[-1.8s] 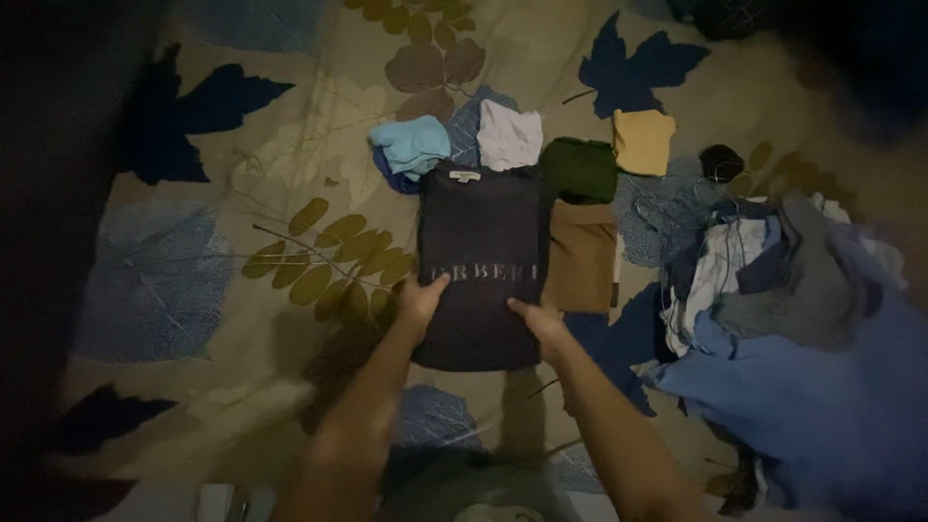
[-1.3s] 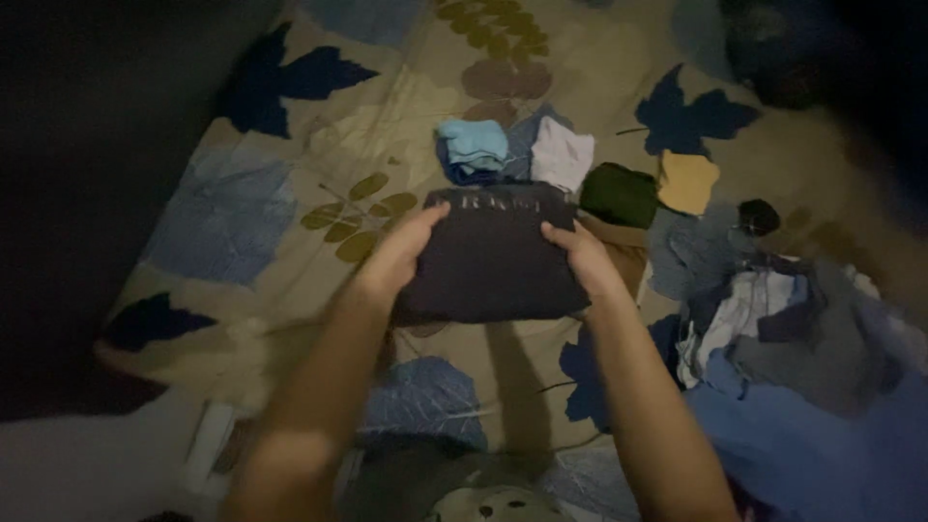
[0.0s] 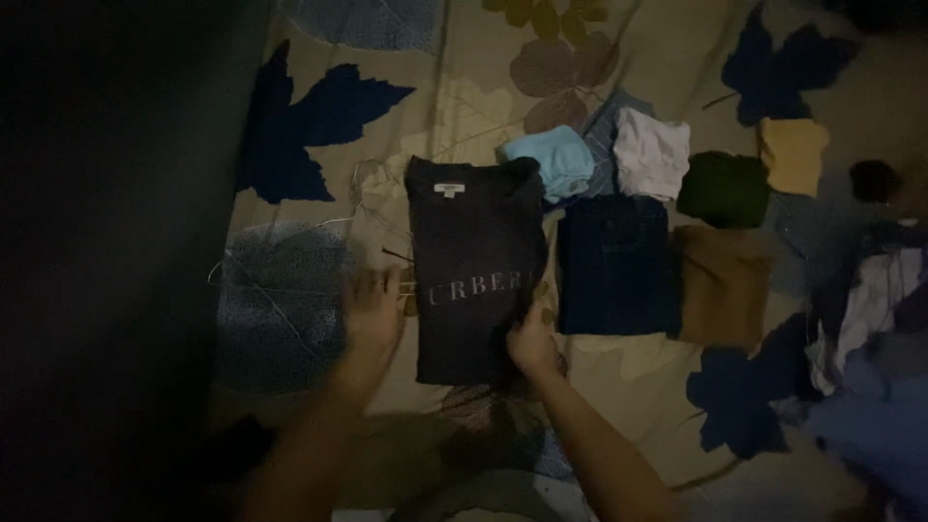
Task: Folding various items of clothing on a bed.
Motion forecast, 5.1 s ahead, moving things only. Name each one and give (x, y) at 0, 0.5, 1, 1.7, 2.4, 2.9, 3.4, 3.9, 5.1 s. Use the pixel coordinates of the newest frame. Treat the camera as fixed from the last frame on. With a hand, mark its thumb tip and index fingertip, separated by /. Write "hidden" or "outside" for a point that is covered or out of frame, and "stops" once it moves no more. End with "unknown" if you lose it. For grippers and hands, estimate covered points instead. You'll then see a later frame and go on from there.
black Burberry T-shirt: (476, 276) (489, 274) (488, 274) (488, 307) (501, 297) (475, 294) stops
grey underwear: outside outside outside outside outside outside outside outside (899, 333)
white wire hanger: (341, 246) (312, 315) (299, 334) stops
white wire hanger: hidden hidden hidden hidden hidden hidden hidden (871, 277) outside
left hand: (400, 286)/(391, 254) (393, 339)/(383, 339) (448, 317)/(415, 293) (448, 249)/(412, 250) (478, 239)/(445, 213) (537, 313)/(530, 282) (721, 337)/(719, 303) (823, 371)/(819, 342) (823, 363)/(812, 348)
right hand: (519, 325)/(538, 293) (525, 327)/(548, 305) (514, 317)/(550, 294) (516, 258)/(548, 229) (543, 259)/(567, 242) (562, 319)/(578, 285) (810, 345)/(826, 335) (844, 313)/(884, 293) outside

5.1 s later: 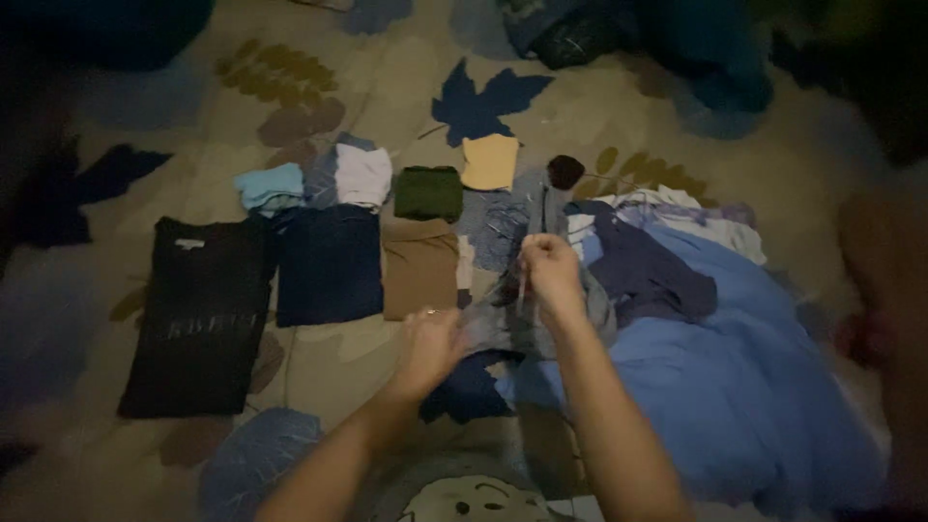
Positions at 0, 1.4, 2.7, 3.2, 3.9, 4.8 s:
grey underwear: (529, 297) hidden (512, 325) (512, 325) (503, 334) (330, 299)
white wire hanger: (534, 246) (11, 424) hidden hidden hidden (34, 430)
left hand: (468, 337)/(458, 325) outside (55, 411)/(33, 400) (355, 394)/(364, 379) (423, 378)/(424, 362) (186, 294)/(179, 281)
right hand: (522, 237)/(521, 245) (62, 448)/(60, 445) (152, 395)/(167, 389) (420, 381)/(428, 377) (441, 377)/(429, 361) (429, 288)/(426, 259)

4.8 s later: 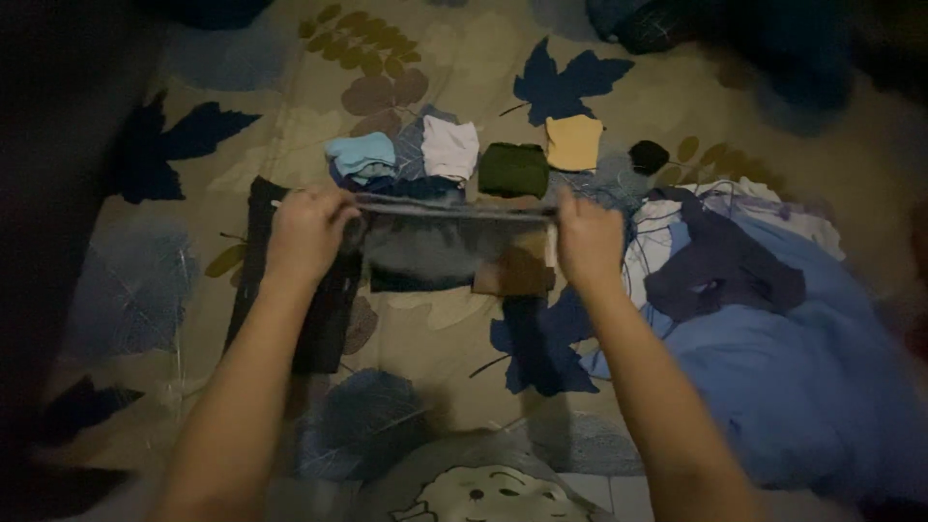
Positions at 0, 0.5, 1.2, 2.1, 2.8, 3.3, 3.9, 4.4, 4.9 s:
grey underwear: (452, 239) (452, 274) (444, 252) (444, 234) (422, 249) (419, 245) (429, 235) (459, 134) (467, 150)
left hand: (352, 214)/(347, 200) (370, 324)/(380, 313) (376, 217)/(380, 205) (453, 222)/(451, 204) (392, 299)/(381, 288) (406, 255)/(395, 240) (421, 239)/(408, 239) (449, 154)/(426, 131) (458, 173)/(441, 167)
right hand: (566, 232)/(565, 202) (556, 317)/(556, 316) (522, 219)/(523, 209) (465, 237)/(490, 220) (458, 294)/(462, 279) (425, 226)/(429, 221) (426, 254)/(449, 238) (471, 150)/(493, 128) (471, 174)/(484, 152)

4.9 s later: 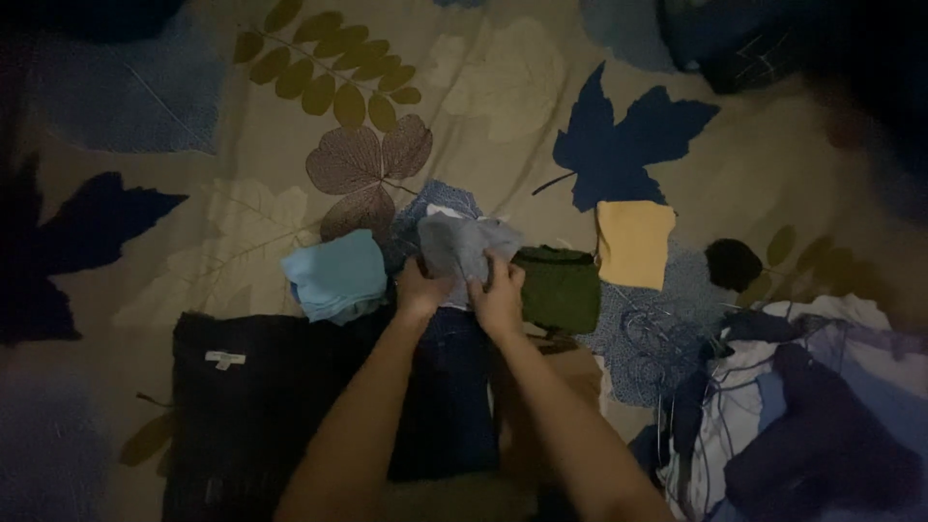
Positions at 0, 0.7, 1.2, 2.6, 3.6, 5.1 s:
grey underwear: (467, 249) (441, 290) stops
purple underwear: (815, 449) (815, 449) (796, 428) outside outside outside
dark blue hanger: (722, 413) (722, 413) (722, 413) outside outside outside
left hand: (453, 276)/(429, 260) (586, 382)/(570, 343) outside/(621, 497) outside outside outside
right hand: (472, 278)/(490, 247) (623, 391)/(648, 367) (718, 511)/(719, 493) outside/(759, 518) outside outside

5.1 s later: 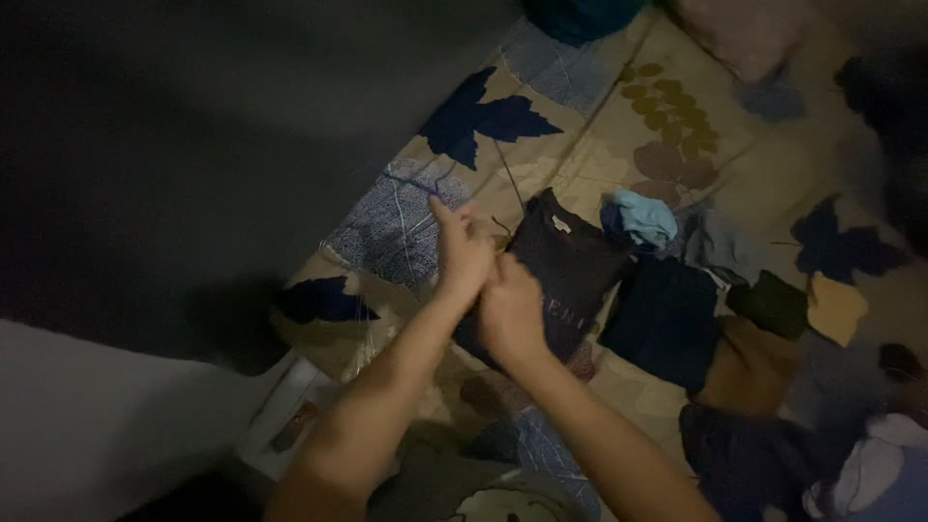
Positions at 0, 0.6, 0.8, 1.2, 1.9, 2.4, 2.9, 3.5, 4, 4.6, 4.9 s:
purple underwear: (747, 457) (747, 457) (747, 457) (747, 457) (747, 457) (747, 457) (739, 427) (750, 420) (794, 354) (771, 432) (790, 400)
dark blue hanger: (464, 210) (426, 275) (420, 280) (433, 284) hidden hidden hidden (516, 315) stops
left hand: (487, 208)/(427, 186) (398, 256)/(411, 246) (382, 270)/(388, 267) (357, 288)/(355, 297) (441, 264)/(423, 242) (654, 392)/(665, 382) (705, 417)/(694, 418) (794, 386)/(809, 402) (729, 291)/(741, 288) (718, 366)/(731, 394) (743, 314)/(759, 330)
right hand: (490, 283)/(488, 256) (489, 279)/(521, 267) (468, 287)/(473, 288) (455, 287)/(459, 289) (517, 305)/(526, 292) (724, 436)/(726, 432) (740, 468)/(745, 461) (752, 410)/(727, 395) (908, 394)/(895, 364) outside/(901, 435) (905, 396)/(878, 417)

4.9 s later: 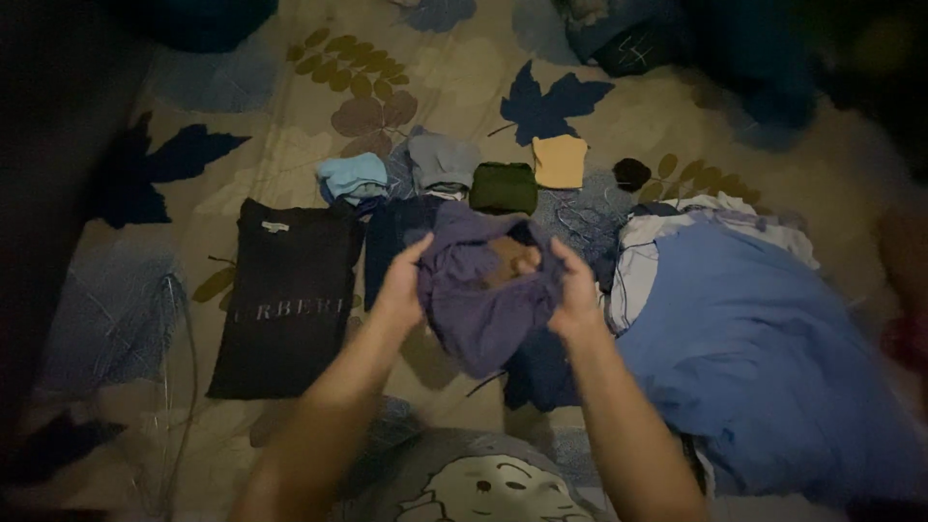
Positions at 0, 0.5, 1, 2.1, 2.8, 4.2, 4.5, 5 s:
purple underwear: (486, 287) (474, 262) (473, 268) (462, 292) (444, 226) (457, 280) (471, 283) (458, 199)
left hand: (428, 233)/(458, 238) (418, 246)/(424, 231) (400, 259)/(406, 254) (491, 258)/(528, 234) (392, 140)/(388, 135) (479, 246)/(465, 230) (479, 273)/(479, 246) (444, 209)/(437, 174)
right hand: (559, 235)/(541, 265) (548, 272)/(540, 264) (543, 256)/(571, 245) (491, 273)/(489, 260) (530, 238)/(528, 215) (502, 276)/(517, 269) (487, 284)/(520, 281) (484, 224)/(489, 197)

